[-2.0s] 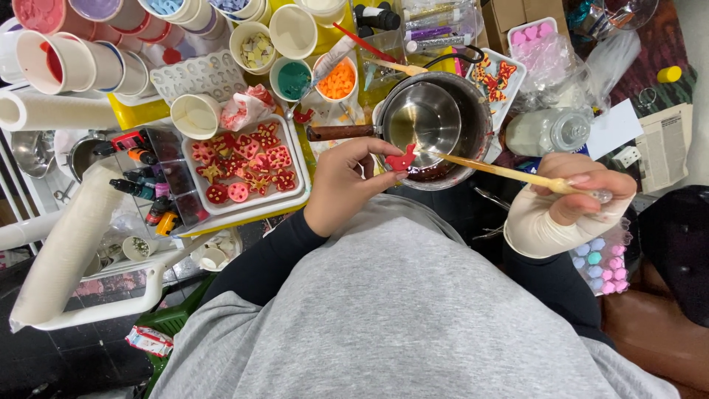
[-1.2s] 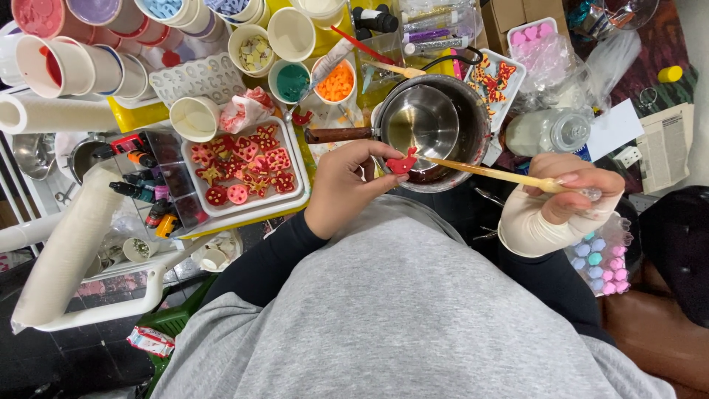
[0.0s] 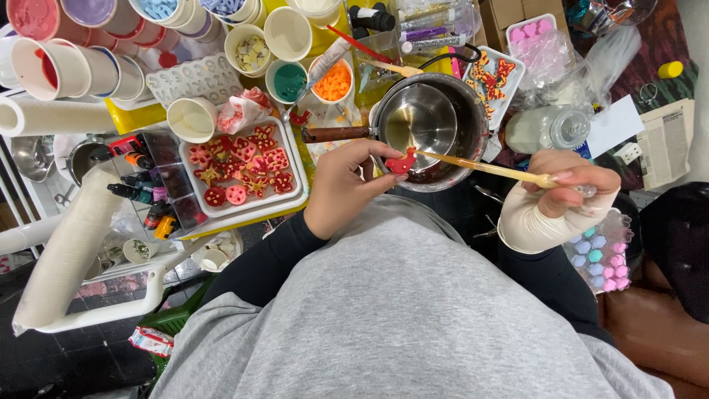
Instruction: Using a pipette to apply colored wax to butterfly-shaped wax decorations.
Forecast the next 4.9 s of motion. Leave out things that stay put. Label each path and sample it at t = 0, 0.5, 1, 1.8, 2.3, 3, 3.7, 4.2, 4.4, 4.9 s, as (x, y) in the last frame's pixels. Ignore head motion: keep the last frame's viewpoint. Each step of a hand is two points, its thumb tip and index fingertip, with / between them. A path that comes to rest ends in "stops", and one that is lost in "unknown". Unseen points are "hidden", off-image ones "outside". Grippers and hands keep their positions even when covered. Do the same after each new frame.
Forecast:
long wax-stained plastic pipette: (504, 172) (505, 174) (507, 172) (511, 167) (506, 174) (503, 179) (508, 178) (508, 178) (519, 175) (506, 185)
right hand: (567, 200)/(567, 175) (567, 202)/(564, 178) (567, 200)/(566, 176) (573, 196)/(572, 176) (567, 200)/(565, 178) (563, 208)/(562, 183) (573, 206)/(569, 182) (574, 206)/(571, 183) (586, 206)/(588, 183) (568, 217)/(567, 192)

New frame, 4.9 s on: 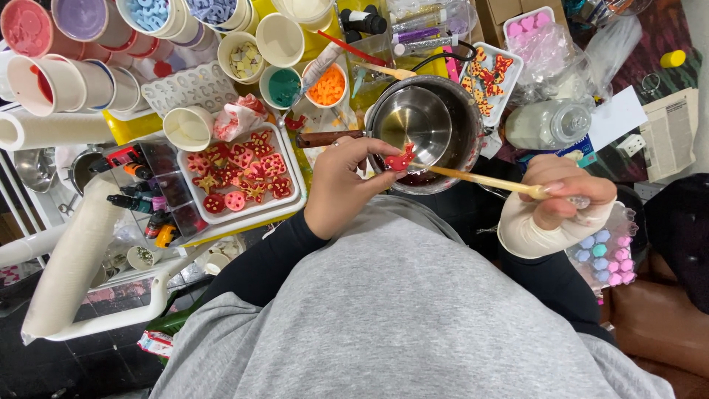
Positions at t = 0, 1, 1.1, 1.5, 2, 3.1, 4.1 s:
long wax-stained plastic pipette: (498, 183) (501, 177) (494, 183) (497, 176) (492, 180) (516, 167) (508, 149)
small red wax decoration: (399, 160) (398, 161) (397, 160) (397, 162) (399, 162) (384, 173) (334, 198)
left hand: (399, 174)/(397, 153) (399, 175)/(395, 153) (399, 176)/(395, 152) (398, 176)/(394, 153) (397, 177)/(394, 153) (383, 189)/(377, 170) (332, 213)/(328, 180)
right hand: (560, 214)/(559, 188) (568, 206)/(563, 182) (554, 217)/(555, 190) (561, 204)/(558, 180) (555, 208)/(552, 181) (599, 176)/(574, 167) (583, 154)/(562, 149)

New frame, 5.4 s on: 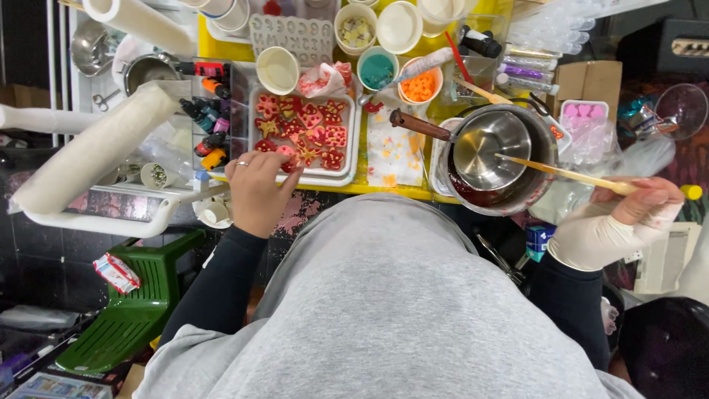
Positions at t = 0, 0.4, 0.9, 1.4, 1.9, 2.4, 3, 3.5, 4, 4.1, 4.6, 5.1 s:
long wax-stained plastic pipette: (578, 176) (573, 173) (574, 177) (575, 181) (559, 179) (545, 178) (537, 168) (539, 175) (536, 184) (534, 185) (525, 185) (521, 183)
small red wax decoration: (292, 165) (339, 161) (389, 157) (392, 152) (392, 152) (392, 152) (392, 152) hidden hidden hidden hidden hidden
small red wax decoration: (373, 107) (373, 107) (373, 107) (373, 107) hidden hidden (385, 152) (433, 165) (425, 160) stops
left hand: (299, 171)/(285, 162) (329, 182)/(323, 176) (390, 167)/(388, 155) (386, 146)/(383, 123) (383, 118)/(385, 99) (377, 115)/(377, 111) (390, 157)/(388, 146) (434, 171)/(440, 158) (426, 166)/(422, 156) (428, 167)/(424, 157) (428, 164)/(425, 153) (426, 161)/(423, 152)
right hand: (654, 198)/(630, 191) (640, 189)/(626, 184) (644, 196)/(627, 191) (643, 197)/(621, 196) (609, 194)/(607, 191) (580, 186)/(585, 193) (572, 174)/(576, 178) (573, 176)/(579, 179) (568, 183)/(574, 192) (568, 185)/(573, 194) (551, 187)/(557, 199) (542, 184)/(552, 196)

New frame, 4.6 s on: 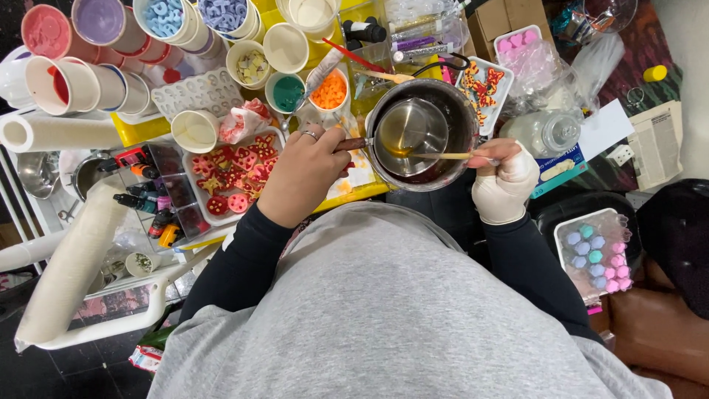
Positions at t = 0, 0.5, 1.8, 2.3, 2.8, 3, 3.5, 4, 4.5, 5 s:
long wax-stained plastic pipette: (449, 155) (444, 155) (462, 137) (459, 124) (467, 127) (477, 124) (489, 134) (515, 141) (515, 137) (506, 166)
small red wax decoration: (349, 165) (348, 166) (349, 175) (361, 170) (368, 160) (371, 160) (382, 160) (393, 156) stops
left hand: (348, 174)/(340, 165) (344, 172)/(337, 164) (353, 184)/(347, 174) (371, 177)/(364, 160) (377, 172)/(373, 128) (378, 172)/(374, 144) (386, 176)/(386, 147) (397, 171)/(393, 146) (394, 164)/(392, 138) (397, 169)/(397, 140)
right hand: (473, 148)/(482, 158) (463, 149)/(476, 157) (498, 135)/(502, 128) (499, 132)/(503, 122) (508, 130)/(507, 122) (528, 121)/(525, 115) (548, 129)/(534, 127) (591, 145)/(572, 143) (591, 135)/(568, 140) (579, 187)/(565, 171)

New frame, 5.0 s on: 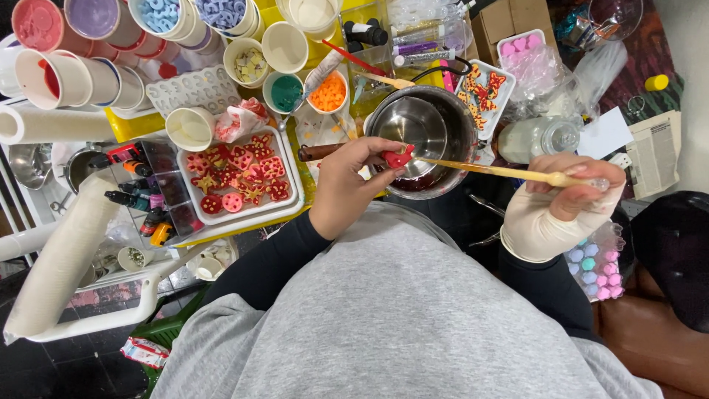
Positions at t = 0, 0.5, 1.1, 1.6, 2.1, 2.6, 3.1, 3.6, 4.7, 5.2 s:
long wax-stained plastic pipette: (510, 172) (490, 190) (483, 192) (501, 189) (493, 191) (497, 191) (503, 184) (500, 183) (498, 188) (510, 186)
right hand: (584, 196)/(570, 179) (552, 225)/(551, 197) (537, 231)/(538, 202) (563, 230)/(564, 201) (550, 228)/(551, 201) (558, 230)/(560, 202) (559, 222)/(563, 195) (556, 220)/(562, 195) (554, 225)/(558, 199) (569, 225)/(574, 198)

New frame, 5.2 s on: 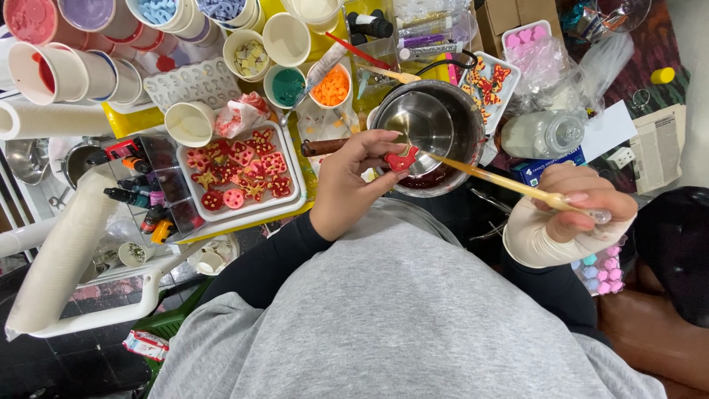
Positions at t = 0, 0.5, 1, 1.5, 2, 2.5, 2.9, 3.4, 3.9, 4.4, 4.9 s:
long wax-stained plastic pipette: (516, 186) (484, 190) (486, 188) (485, 189) (495, 197) (480, 199) (480, 198) (483, 199) (495, 188) stops
right hand: (576, 227)/(582, 200) (539, 228)/(540, 200) (541, 227)/(543, 199) (540, 228)/(543, 201) (555, 238)/(554, 208) (531, 241)/(535, 212) (530, 238)/(533, 209) (533, 239)/(537, 210) (555, 230)/(558, 200) (552, 225)/(552, 197) (548, 226)/(549, 198)

